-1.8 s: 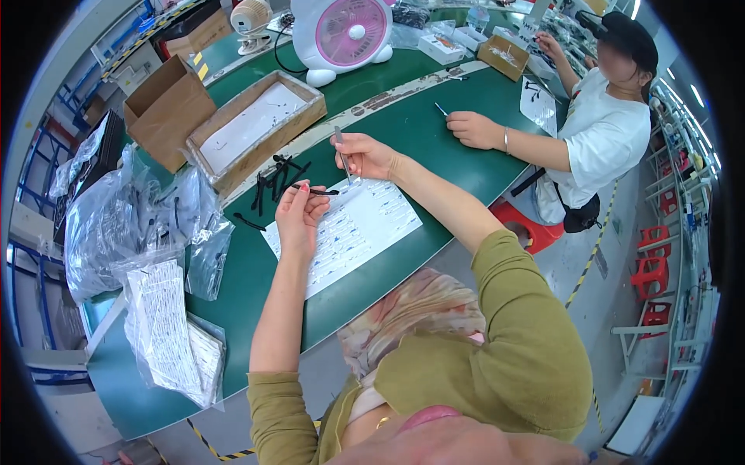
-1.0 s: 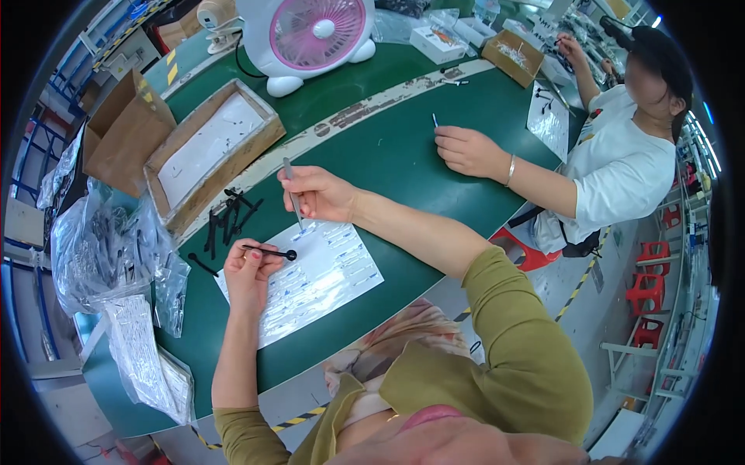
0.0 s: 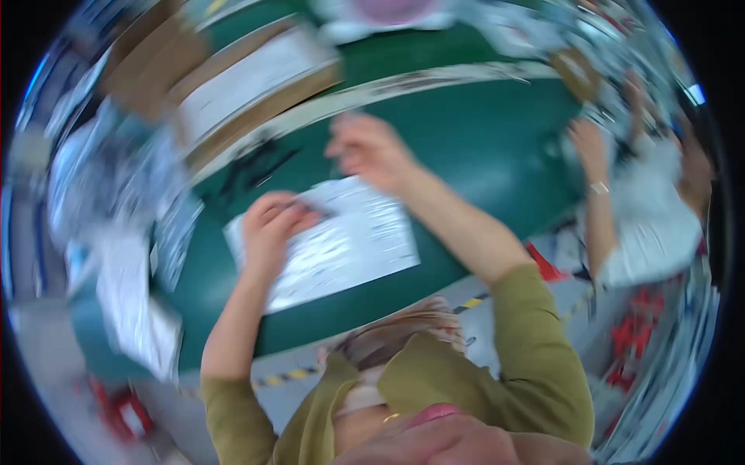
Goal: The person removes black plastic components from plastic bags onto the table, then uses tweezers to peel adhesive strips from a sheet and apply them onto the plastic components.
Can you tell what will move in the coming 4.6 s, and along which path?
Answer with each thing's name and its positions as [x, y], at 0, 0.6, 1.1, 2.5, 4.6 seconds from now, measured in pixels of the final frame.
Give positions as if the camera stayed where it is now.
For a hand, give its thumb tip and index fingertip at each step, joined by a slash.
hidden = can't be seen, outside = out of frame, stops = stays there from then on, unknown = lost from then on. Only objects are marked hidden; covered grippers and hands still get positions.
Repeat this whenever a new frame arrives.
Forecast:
metal tweezers: [340, 145] [332, 144] [335, 149] [365, 144] [331, 157]
black plastic component: [307, 208] [280, 213] [290, 216] [325, 208] [285, 205]
white and blue adhesive strip: [330, 195] [314, 189] [318, 192] [336, 192] [306, 202]
left hand: [295, 210]/[296, 201] [270, 206]/[270, 203] [271, 210]/[270, 204] [317, 216]/[316, 205] [275, 202]/[275, 195]
right hand: [346, 128]/[342, 126] [330, 132]/[326, 132] [330, 136]/[328, 137] [369, 126]/[361, 121] [328, 148]/[326, 148]

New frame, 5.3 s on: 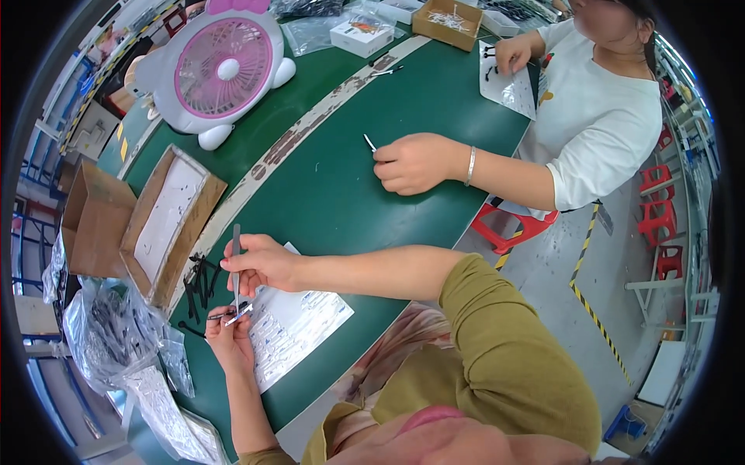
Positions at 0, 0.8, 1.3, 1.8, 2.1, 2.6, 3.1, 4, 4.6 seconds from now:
metal tweezers: [236, 269] [239, 271] [242, 274] [243, 275] [242, 274] [243, 274] [243, 274] [246, 267] [248, 255]
black plastic component: [228, 315] [231, 313] [234, 312] [235, 311] [236, 311] [236, 312] [236, 311] [239, 306] [243, 302]
white and blue adhesive strip: [239, 315] [242, 318] [246, 319] [248, 319] [248, 318] [248, 318] [248, 319] [254, 307] [262, 291]
left hand: [227, 314]/[225, 309] [228, 315]/[227, 309] [231, 313]/[230, 307] [232, 312]/[231, 305] [231, 314]/[231, 307] [232, 313]/[232, 307] [233, 313]/[233, 307] [240, 310]/[235, 304] [246, 308]/[242, 300]

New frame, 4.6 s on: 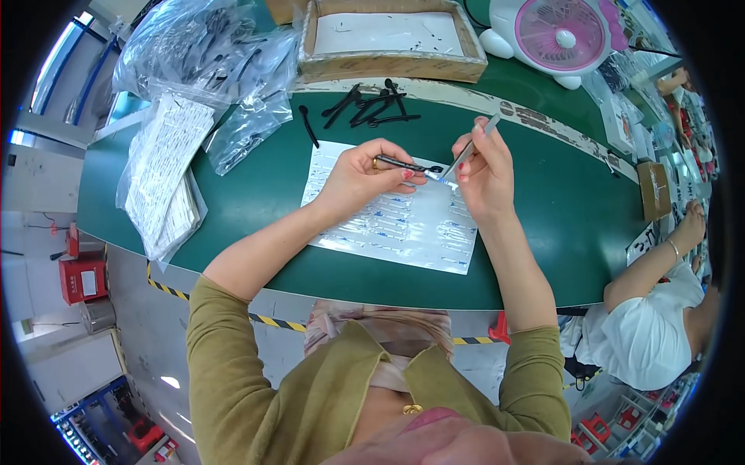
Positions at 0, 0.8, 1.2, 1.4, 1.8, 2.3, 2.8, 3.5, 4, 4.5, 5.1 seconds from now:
metal tweezers: [470, 148] [433, 171] [445, 155] [446, 157] [476, 143] [465, 147] [463, 146] stops
black plastic component: [409, 165] [404, 147] [410, 145] [410, 146] [414, 159] [424, 180] stops
white and blue adhesive strip: [441, 180] [423, 218] [409, 195] [400, 199] [432, 177] [421, 180] [421, 179] [415, 180] stops
left hand: [405, 172]/[409, 162] [392, 153]/[403, 142] [394, 151]/[404, 135] [388, 146]/[398, 134] [397, 160]/[407, 153] [408, 180]/[417, 173] [407, 179]/[418, 173] unknown
right hand: [483, 128]/[477, 126] [438, 148]/[425, 152] [440, 145]/[430, 145] [438, 151]/[429, 143] [483, 130]/[476, 119] [469, 129]/[467, 120] [469, 131]/[466, 125] [461, 134]/[459, 128] stops

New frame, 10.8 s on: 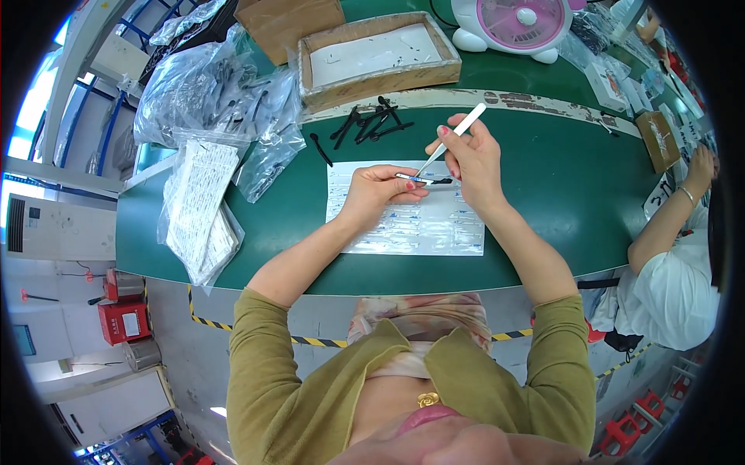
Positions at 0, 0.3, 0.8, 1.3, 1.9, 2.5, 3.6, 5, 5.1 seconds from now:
black plastic component: [425, 180] [426, 177] [418, 169] [401, 144] [398, 141] [401, 144] stops
white and blue adhesive strip: [416, 179] [418, 176] [411, 169] [392, 146] [390, 142] [394, 145] stops
left hand: [410, 180]/[417, 173] [409, 175]/[419, 169] [401, 163]/[412, 161] [380, 145]/[391, 141] [375, 142]/[386, 136] [379, 145]/[390, 140] stops
right hand: [445, 129]/[448, 124] [448, 127]/[449, 122] [444, 133]/[450, 127] [450, 142]/[458, 135] [454, 127]/[449, 124] [454, 127]/[447, 125] unknown

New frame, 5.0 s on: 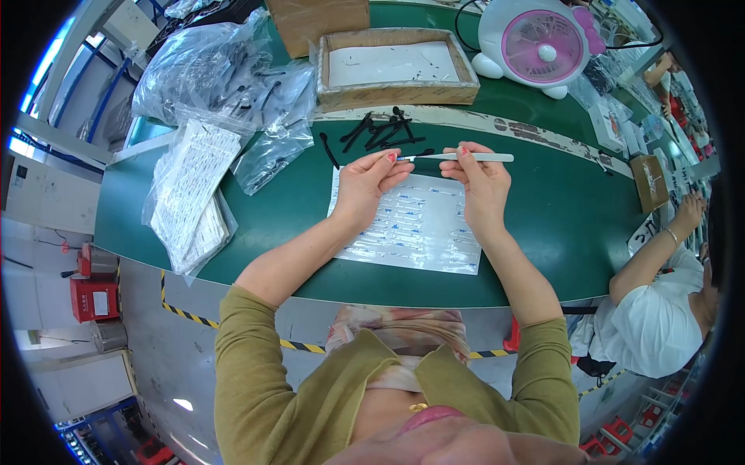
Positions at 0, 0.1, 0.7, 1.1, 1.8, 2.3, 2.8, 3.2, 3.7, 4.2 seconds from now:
metal tweezers: [463, 157] [464, 157] [453, 181] [462, 179] [450, 189] [448, 194] [455, 187] [454, 190] [451, 191] [435, 199]
black plastic component: [410, 157] [411, 159] [417, 164] [420, 172] [413, 167] [412, 169] [412, 165] [412, 166] [410, 166] [401, 167]
white and blue adhesive strip: [404, 158] [405, 160] [410, 164] [415, 171] [407, 162] [406, 163] [407, 160] [408, 163] [406, 161] [398, 162]
right hand: [465, 150]/[461, 144] [466, 149]/[461, 143] [429, 169]/[427, 160] [439, 165]/[434, 162] [428, 181]/[431, 172] [427, 187]/[430, 176] [429, 184]/[430, 176] [431, 187]/[430, 180] [425, 187]/[427, 179] [413, 191]/[417, 182]

